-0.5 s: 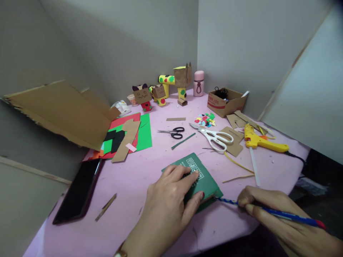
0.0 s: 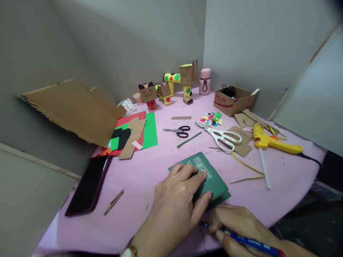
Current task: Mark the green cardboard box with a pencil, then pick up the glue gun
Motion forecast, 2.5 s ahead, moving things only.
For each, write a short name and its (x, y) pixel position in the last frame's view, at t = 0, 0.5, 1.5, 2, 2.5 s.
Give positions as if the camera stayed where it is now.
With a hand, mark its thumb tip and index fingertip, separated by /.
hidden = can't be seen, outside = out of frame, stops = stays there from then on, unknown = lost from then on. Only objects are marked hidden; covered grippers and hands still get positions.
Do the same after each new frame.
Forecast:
blue pencil with red end: (242, 240) (277, 215) (253, 190) (308, 256) (295, 188)
left hand: (208, 193)/(210, 177) (208, 192)/(209, 177) (203, 186)/(205, 172) (200, 185)/(209, 178) (201, 190)/(206, 187)
right hand: (232, 233)/(214, 244) (250, 208)/(250, 217) (239, 187)/(238, 194) (278, 242)/(270, 256) (265, 183)/(275, 203)

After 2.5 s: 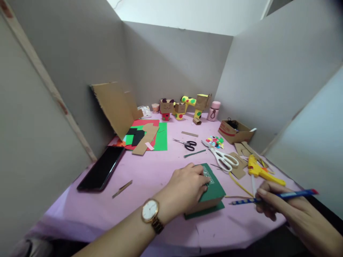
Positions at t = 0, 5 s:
blue pencil with red end: (274, 197) (161, 176)
right hand: (254, 190)/(260, 210) (157, 192)/(167, 187)

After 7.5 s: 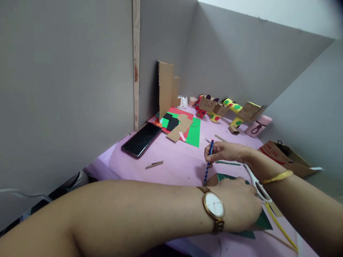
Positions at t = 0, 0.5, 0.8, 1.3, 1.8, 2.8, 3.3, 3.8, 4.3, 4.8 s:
blue pencil with red end: (208, 162) (214, 160) (207, 169) (205, 169) (208, 162) (250, 143) (312, 154) hidden hidden hidden
green cardboard box: (232, 191) (232, 191) (232, 191) (232, 191) (232, 191) (232, 191) (232, 191) (232, 191) (236, 196) (202, 137)
left hand: (253, 217)/(243, 218) (269, 232)/(247, 216) (256, 221)/(243, 215) (251, 216)/(242, 216) (267, 231)/(247, 215) (262, 232)/(239, 208) (243, 208)/(239, 199) (266, 225)/(244, 201) (237, 221)/(245, 193) (206, 140)/(204, 123)
right hand: (206, 162)/(209, 163) (208, 159)/(212, 160) (202, 178)/(208, 178) (202, 179)/(207, 176) (202, 162)/(207, 164) (251, 136)/(246, 140) (305, 150)/(308, 151) (308, 158)/(307, 157) (285, 202)/(271, 199) (274, 223)/(269, 216)

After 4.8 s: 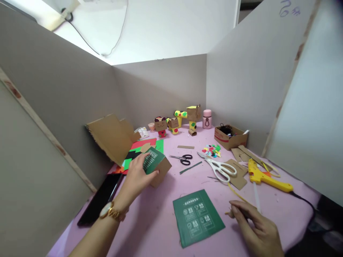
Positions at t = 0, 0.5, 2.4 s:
yellow glue gun: (262, 177) (262, 177) (283, 176)
left hand: (156, 169)/(150, 154) (160, 167)/(160, 150) unknown
right hand: (232, 209)/(230, 203) (242, 208)/(240, 202) (286, 176)/(273, 176)

